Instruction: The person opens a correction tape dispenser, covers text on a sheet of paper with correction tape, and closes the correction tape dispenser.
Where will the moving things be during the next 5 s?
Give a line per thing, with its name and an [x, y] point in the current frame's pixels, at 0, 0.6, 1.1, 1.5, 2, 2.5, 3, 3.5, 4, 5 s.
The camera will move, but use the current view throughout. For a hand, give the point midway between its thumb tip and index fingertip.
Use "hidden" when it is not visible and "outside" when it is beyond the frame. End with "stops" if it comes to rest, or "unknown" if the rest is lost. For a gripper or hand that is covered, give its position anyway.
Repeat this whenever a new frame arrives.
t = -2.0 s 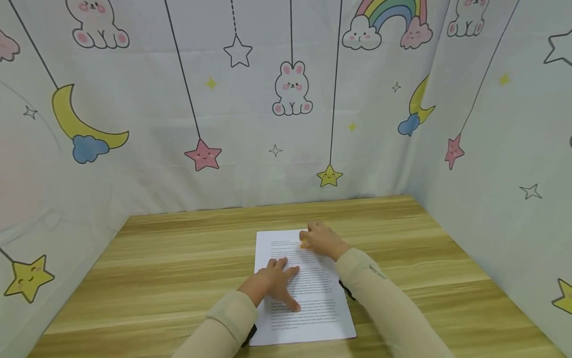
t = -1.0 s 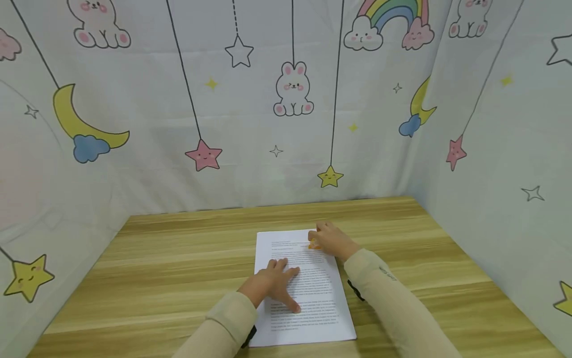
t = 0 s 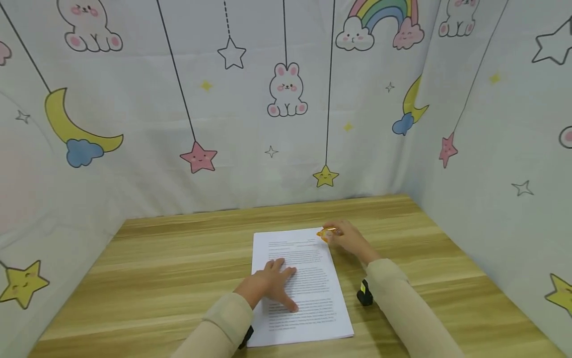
orange correction tape dispenser: [325, 235] [323, 242] [313, 246] [296, 247] [285, 245] [277, 247] stops
left hand: [292, 286] [294, 285] [298, 296] stops
right hand: [319, 231] [318, 238] [308, 242] [291, 244] [279, 241] [272, 242] stops

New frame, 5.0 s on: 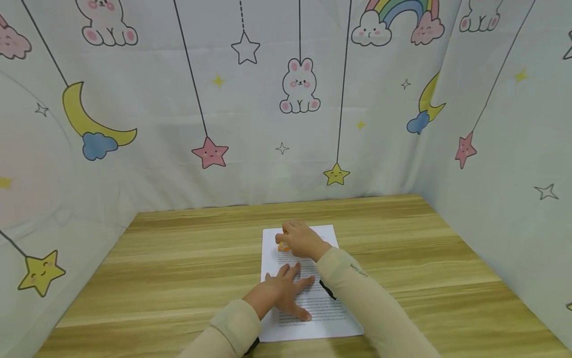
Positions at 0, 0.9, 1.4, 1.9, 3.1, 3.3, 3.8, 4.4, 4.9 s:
orange correction tape dispenser: [283, 246] [283, 247] [285, 247] [287, 246] [298, 245] [299, 245] [305, 236] [320, 236] [319, 243]
right hand: [278, 241] [279, 242] [280, 241] [283, 242] [294, 242] [295, 241] [302, 232] [315, 231] [315, 238]

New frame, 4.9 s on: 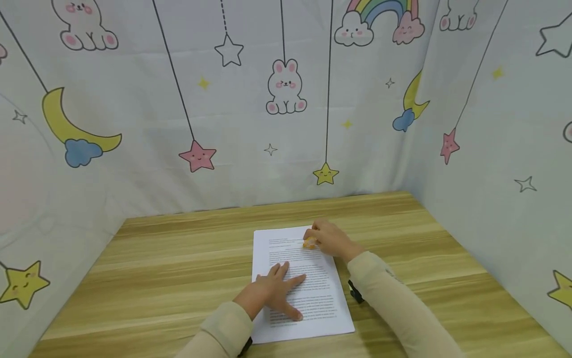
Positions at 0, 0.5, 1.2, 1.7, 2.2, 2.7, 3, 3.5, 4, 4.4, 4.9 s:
orange correction tape dispenser: [309, 243] [308, 244] [307, 245] [307, 245] [308, 245] [310, 245] [310, 244] [315, 244] [320, 244] [324, 244] [328, 242]
right hand: [305, 238] [303, 240] [302, 239] [300, 241] [301, 242] [304, 241] [304, 241] [309, 241] [314, 240] [319, 240] [322, 238]

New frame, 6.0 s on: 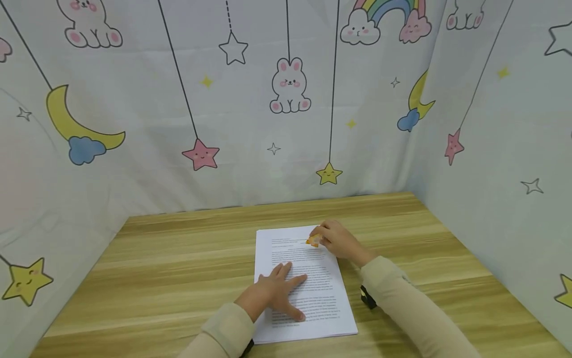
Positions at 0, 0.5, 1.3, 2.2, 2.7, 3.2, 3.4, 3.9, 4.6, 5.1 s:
orange correction tape dispenser: [315, 241] [301, 247] [290, 248] stops
right hand: [311, 236] [296, 243] [286, 245] [284, 248] [285, 249] [288, 246] [288, 242] [286, 244] stops

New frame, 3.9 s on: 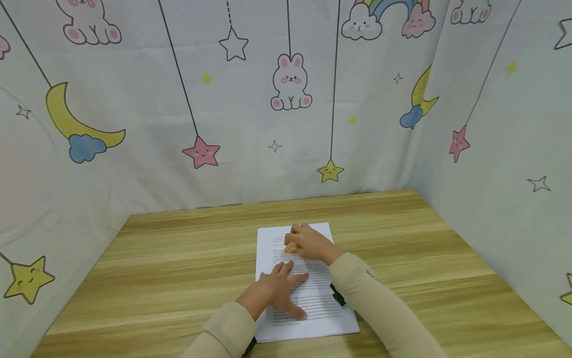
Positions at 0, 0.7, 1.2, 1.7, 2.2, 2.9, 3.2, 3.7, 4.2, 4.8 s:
orange correction tape dispenser: [291, 247] [290, 248] [290, 248] [292, 248] [294, 248] [301, 248] [303, 248] [312, 239] [313, 241] [315, 247]
right hand: [286, 243] [285, 245] [286, 246] [287, 246] [289, 246] [295, 245] [297, 244] [309, 235] [309, 236] [309, 242]

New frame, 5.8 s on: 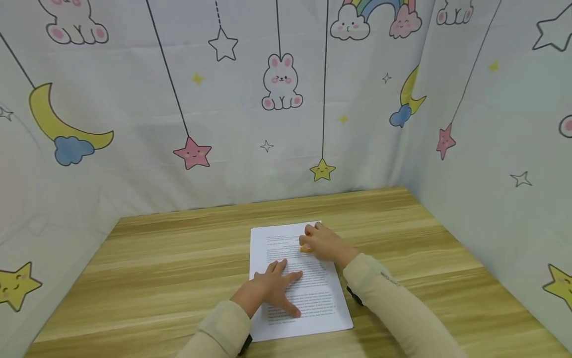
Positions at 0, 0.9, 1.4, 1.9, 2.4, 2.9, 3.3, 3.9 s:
orange correction tape dispenser: [306, 248] [308, 248] [312, 247] [319, 246] [323, 246] [326, 245] [330, 240] [304, 246]
right hand: [300, 244] [302, 244] [306, 244] [312, 243] [318, 243] [321, 241] [324, 236] [300, 242]

